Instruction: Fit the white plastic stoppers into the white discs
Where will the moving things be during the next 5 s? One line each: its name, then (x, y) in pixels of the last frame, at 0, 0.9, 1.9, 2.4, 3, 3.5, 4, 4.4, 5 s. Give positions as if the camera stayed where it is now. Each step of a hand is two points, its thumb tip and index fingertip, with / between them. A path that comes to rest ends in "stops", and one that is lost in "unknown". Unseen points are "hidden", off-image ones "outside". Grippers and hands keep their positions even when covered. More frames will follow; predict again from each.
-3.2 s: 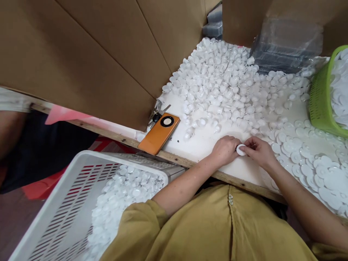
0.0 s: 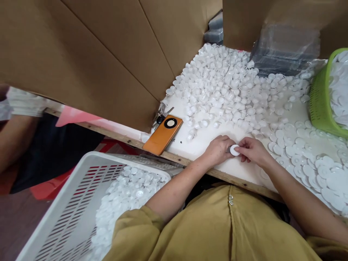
white plastic disc: hidden hidden (270, 161) (253, 152) (258, 145) (261, 147) (259, 149) (259, 148) (241, 151)
small white plastic stopper: hidden hidden hidden (245, 153) (181, 151) (205, 144) (184, 153) (203, 148) hidden
left hand: (236, 155)/(235, 148) (236, 152)/(230, 150) (217, 133)/(218, 129) (246, 157)/(246, 151) (184, 153)/(179, 153) (205, 148)/(203, 146) (186, 155)/(183, 156) (203, 153)/(201, 149) (245, 155)/(240, 150)
right hand: (233, 148)/(238, 148) (231, 149)/(237, 149) (275, 158)/(274, 158) (253, 151)/(253, 147) (259, 144)/(261, 139) (262, 146)/(263, 142) (260, 148)/(260, 143) (259, 148)/(260, 142) (241, 150)/(245, 151)

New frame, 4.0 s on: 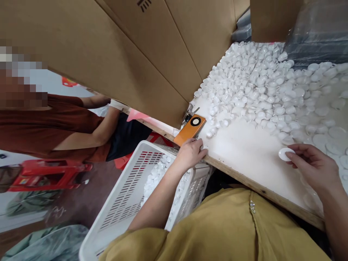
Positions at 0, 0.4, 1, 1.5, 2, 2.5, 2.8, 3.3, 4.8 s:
white plastic disc: (286, 154) (286, 153) (263, 153) (261, 152) (221, 158) hidden hidden hidden hidden
small white plastic stopper: (204, 148) (221, 145) hidden hidden hidden hidden hidden hidden hidden
white plastic disc: hidden hidden hidden hidden hidden hidden (307, 154) (302, 155) (300, 159)
small white plastic stopper: hidden hidden hidden hidden hidden hidden hidden (272, 138) (270, 151)
left hand: (206, 150)/(203, 150) (220, 150)/(219, 146) (267, 158)/(262, 153) (263, 159)/(259, 152) (221, 161)/(213, 160) (203, 146)/(201, 148) (293, 145)/(292, 135) (269, 141)/(274, 135) (269, 154)/(274, 148)
right hand: (287, 152)/(288, 147) (285, 152)/(288, 146) (262, 152)/(268, 154) (260, 153)/(267, 153) (282, 153)/(284, 154) (310, 158)/(316, 159) (308, 152)/(309, 149) (301, 153)/(301, 152) (301, 156)/(304, 158)

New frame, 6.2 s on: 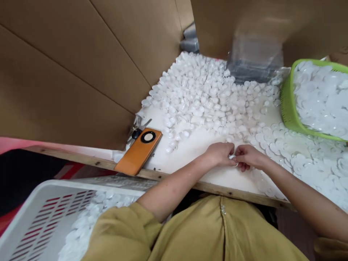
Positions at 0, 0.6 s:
left hand: (235, 165)/(232, 155) (102, 230)/(104, 224)
right hand: (233, 160)/(237, 157) (274, 144)/(275, 137)

